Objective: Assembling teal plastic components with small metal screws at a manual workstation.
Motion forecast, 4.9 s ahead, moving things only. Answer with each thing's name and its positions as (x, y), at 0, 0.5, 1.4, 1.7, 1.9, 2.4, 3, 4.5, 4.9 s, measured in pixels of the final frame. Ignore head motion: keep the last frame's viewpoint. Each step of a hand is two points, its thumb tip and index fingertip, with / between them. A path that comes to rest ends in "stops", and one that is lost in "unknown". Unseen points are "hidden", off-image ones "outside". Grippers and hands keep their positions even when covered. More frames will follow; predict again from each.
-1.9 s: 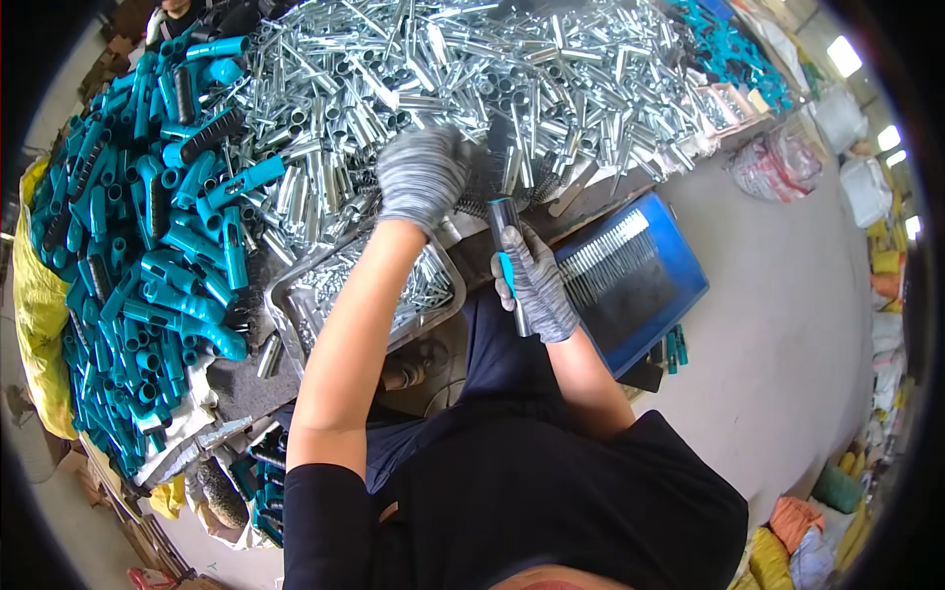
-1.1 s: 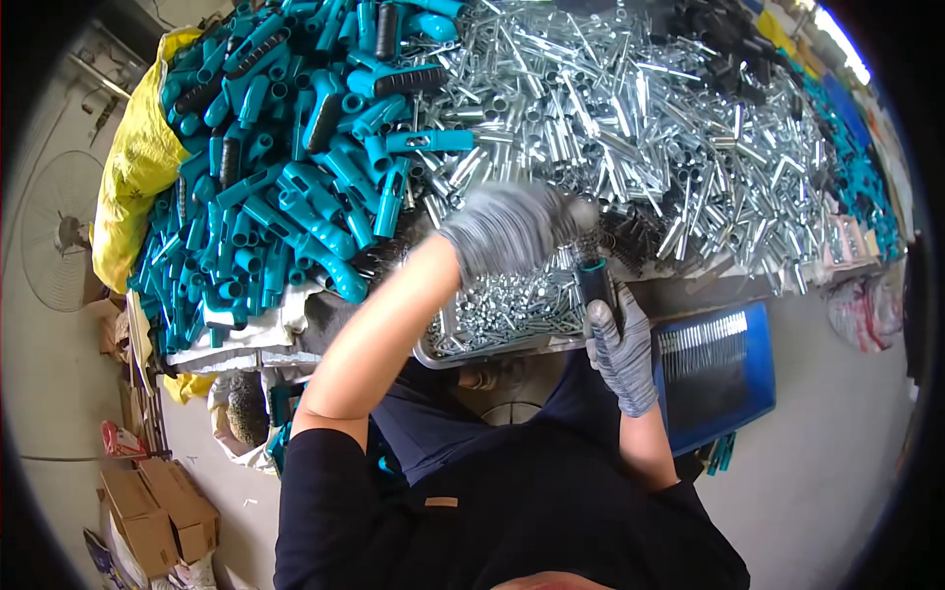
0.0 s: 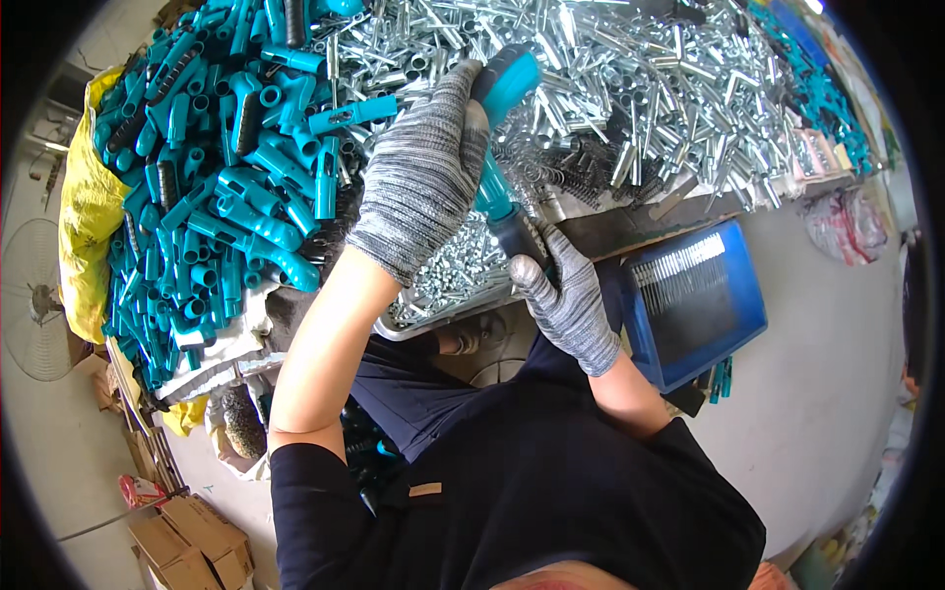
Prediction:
metal barrel with black and teal sleeve: (527, 254) (533, 279) (539, 322) (536, 310) (544, 339) (581, 276) (513, 277) (532, 250) (536, 251)
teal handle with black grip: (495, 106) (499, 112) (463, 230) (459, 217) (462, 237) (505, 152) (447, 144) (525, 121) (529, 120)
pair of teal handles: (273, 248) (273, 248) (273, 248) (273, 248) (273, 248) (273, 248) (273, 248) (293, 250) (278, 197)
left hand: (480, 105)/(475, 67) (517, 144)/(473, 88) (504, 122)/(531, 126) (478, 129)/(495, 116) (478, 114)/(512, 120) (435, 122)/(456, 111) (489, 169)/(460, 99) (260, 202)/(230, 212) (258, 143)/(205, 146)
right hand: (510, 262)/(519, 224) (537, 257)/(504, 261) (555, 305)/(529, 317) (540, 289)/(522, 304) (552, 311)/(516, 333) (610, 247)/(537, 254) (471, 292)/(492, 270) (494, 281)/(493, 273) (498, 279)/(497, 271)

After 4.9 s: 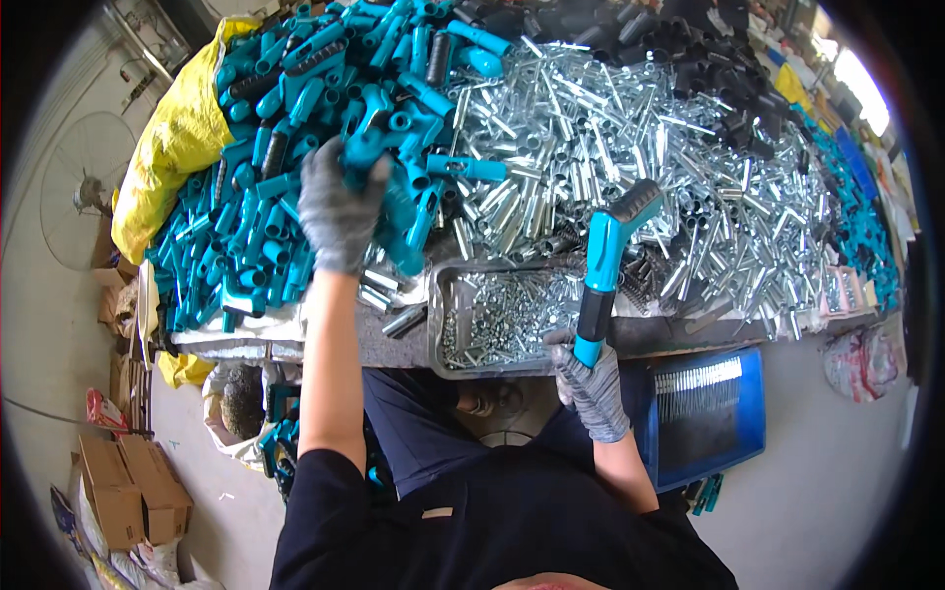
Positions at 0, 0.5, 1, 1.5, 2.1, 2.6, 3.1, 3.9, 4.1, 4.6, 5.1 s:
metal barrel with black and teal sleeve: (589, 336) (591, 348) (594, 333) (591, 336) (606, 340) (636, 333) (615, 363) (616, 387) (620, 370) (626, 368) (632, 370)
teal handle with black grip: (616, 226) (619, 242) (626, 227) (625, 230) (648, 236) (692, 245) (695, 375) (741, 381) (717, 363) (709, 361) (716, 365)
pair of teal handles: (387, 214) (560, 125) (543, 140) stops
steel nozzle tube: hidden hidden hidden hidden hidden (359, 255) (509, 332) (513, 369) (516, 362) (521, 364) (530, 365)
left hand: (389, 159)/(341, 139) (568, 109)/(526, 59) (358, 256)/(358, 257) (365, 256)/(364, 257) (357, 265)/(356, 259) (358, 257)/(352, 244) (485, 326)/(489, 308) (511, 356)/(506, 387) (529, 379)/(527, 350) (539, 384)/(542, 341) (541, 385)/(538, 343)
right hand: (553, 350)/(551, 344) (553, 362)/(553, 354) (556, 345)/(554, 339) (551, 350)/(550, 342) (566, 354)/(560, 345) (604, 337)/(596, 331) (614, 356)/(570, 332) (551, 394)/(557, 360) (566, 384)/(563, 355) (595, 367)/(579, 345) (596, 364)/(584, 346)

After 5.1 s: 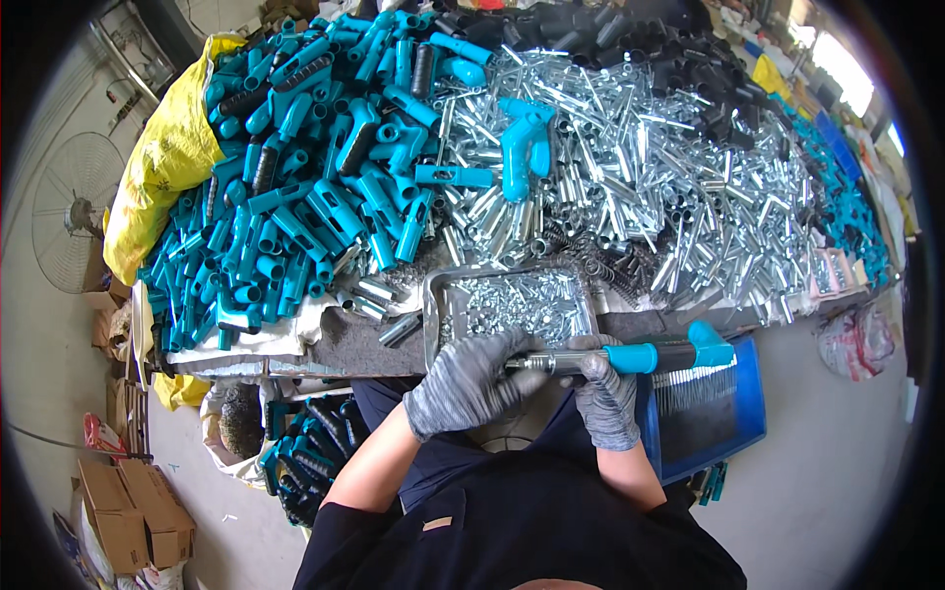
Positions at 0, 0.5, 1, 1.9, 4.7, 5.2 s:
metal barrel with black and teal sleeve: (628, 358) (631, 355) (621, 342) (539, 446) hidden hidden
teal handle with black grip: (710, 347) (715, 340) (704, 263) (632, 485) (534, 441) (463, 421)
steel nozzle tube: (526, 361) (535, 359) (544, 400) (498, 422) hidden hidden
left hand: (539, 380)/(533, 340) (545, 364)/(532, 363) (543, 408)/(524, 412) (504, 435)/(520, 419) (547, 450)/(534, 436) (493, 417)/(482, 414)
right hand: (591, 356)/(578, 339) (594, 352)/(578, 343) (580, 353)/(579, 359) (625, 444)/(586, 424) (530, 411)/(535, 400) (529, 393)/(553, 389)

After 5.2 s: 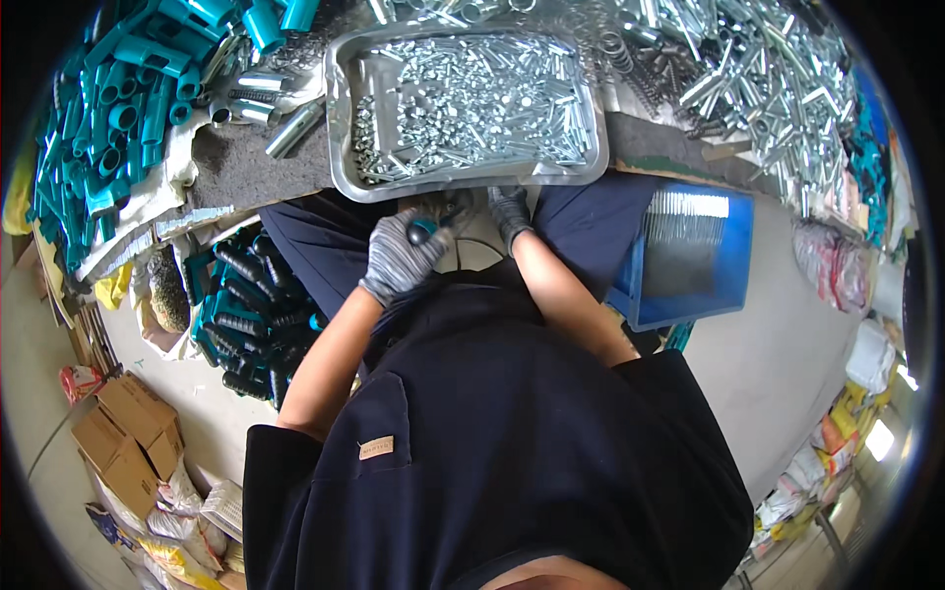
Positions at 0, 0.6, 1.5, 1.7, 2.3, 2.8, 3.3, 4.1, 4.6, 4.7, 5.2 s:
teal handle with black grip: (422, 232) hidden hidden hidden hidden (476, 259) (226, 363) (278, 374) (279, 373) (274, 378) hidden
left hand: (463, 230)/(448, 223) (461, 192)/(457, 173) (540, 262)/(565, 213) (533, 259)/(558, 213) (509, 266)/(529, 226) (489, 267)/(490, 238) (248, 383)/(233, 345) (280, 333)/(289, 353) (298, 352)/(301, 364) (321, 358)/(328, 371) (357, 414)/(351, 378)
right hand: (506, 190)/(534, 190) (509, 179)/(514, 170) (452, 223)/(466, 215) (451, 214)/(465, 206) (455, 208)/(472, 199) (496, 201)/(484, 201) (502, 177)/(479, 183) (526, 176)/(502, 182) (527, 183)/(503, 182) (523, 181)/(498, 183) (503, 185)/(484, 189)

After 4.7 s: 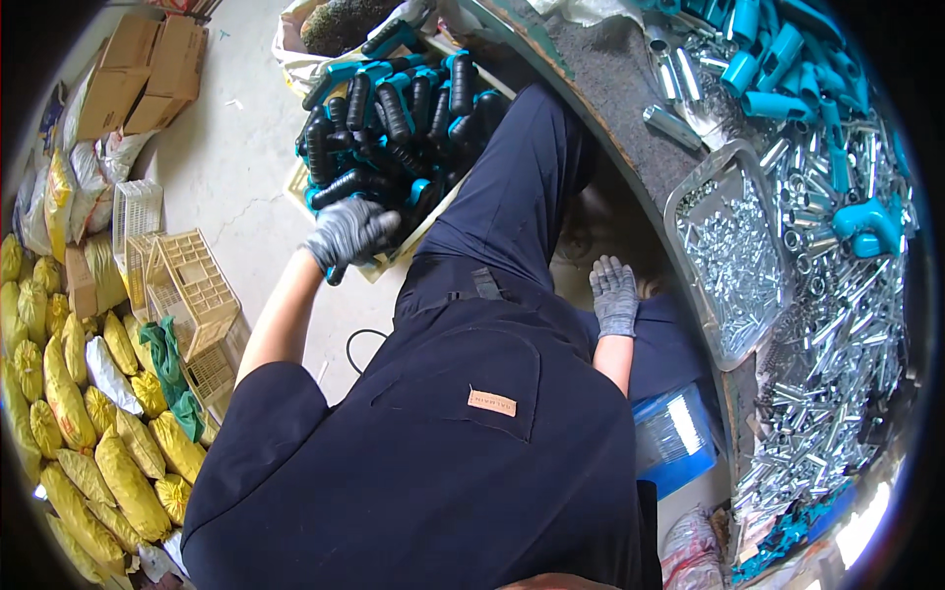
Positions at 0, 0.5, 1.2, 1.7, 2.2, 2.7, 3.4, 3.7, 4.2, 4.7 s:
short steel sleeve: hidden hidden (806, 194) (791, 228) (753, 231) (766, 287) (693, 202) (629, 67) (624, 57) (624, 58)
slim steel tube: hidden hidden hidden (855, 300) (885, 333) (820, 311) (720, 227) (652, 45) (643, 38) (644, 39)
small coil spring: hidden hidden hidden hidden hidden hidden hidden (716, 101) (757, 135) (825, 123)
left hand: (399, 223)/(382, 235) (340, 284)/(368, 254) (803, 210)/(810, 176) (794, 226)/(792, 196) (743, 248)/(750, 207) (761, 309)/(771, 269) (689, 222)/(700, 185) (644, 74)/(644, 79) (633, 60)/(628, 80) (630, 57)/(630, 78)
right hand: (624, 275)/(612, 257) (619, 265)/(605, 252) (715, 399)/(689, 357) (842, 288)/(844, 299) (885, 322)/(878, 314) (829, 325)/(794, 255) (731, 230)/(727, 224) (716, 134)/(705, 112) (759, 141)/(777, 146) (836, 128)/(846, 129)

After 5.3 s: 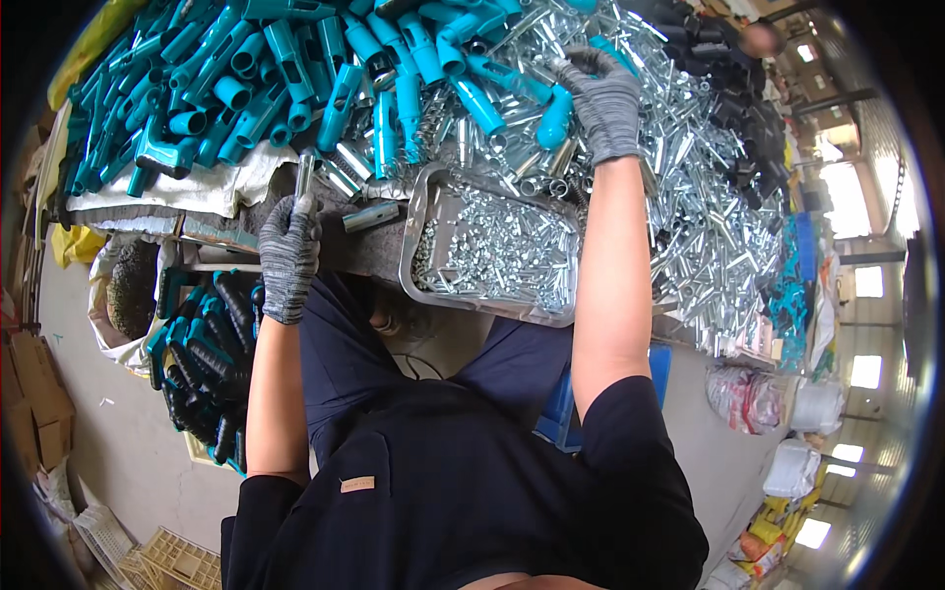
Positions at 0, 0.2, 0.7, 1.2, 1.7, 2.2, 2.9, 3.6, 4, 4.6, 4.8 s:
short steel sleeve: (303, 199) (301, 199) (413, 274) (492, 332) (463, 232) (465, 230) (513, 297) (479, 291) (473, 290) (482, 304) (494, 300)
slim steel tube: (307, 168) (305, 168) (449, 263) (521, 332) (476, 212) (474, 213) (518, 296) (510, 269) (496, 281) (516, 296) (521, 292)
small coil spring: (549, 66) (546, 70) (501, 252) (542, 334) hidden hidden hidden hidden hidden hidden hidden
steel pin rod: hidden hidden hidden hidden hidden (591, 358) (628, 366) (548, 290) (611, 290) (562, 285) (573, 279)
left hand: (303, 196)/(315, 207) (301, 195)/(312, 208) (427, 290)/(422, 242) (506, 346)/(497, 316) (467, 244)/(461, 242) (468, 240)/(462, 241) (539, 295)/(517, 285) (499, 310)/(493, 294) (468, 297)/(463, 303) (495, 304)/(488, 313) (494, 306)/(487, 316)
right hand: (555, 60)/(561, 51) (556, 60)/(563, 51) (499, 265)/(486, 241) (557, 350)/(537, 325) (591, 379)/(591, 380) (589, 354)/(589, 352) (637, 366)/(626, 357) (578, 280)/(540, 287) (649, 287)/(630, 277) (592, 279)/(570, 270) (582, 281)/(563, 272)

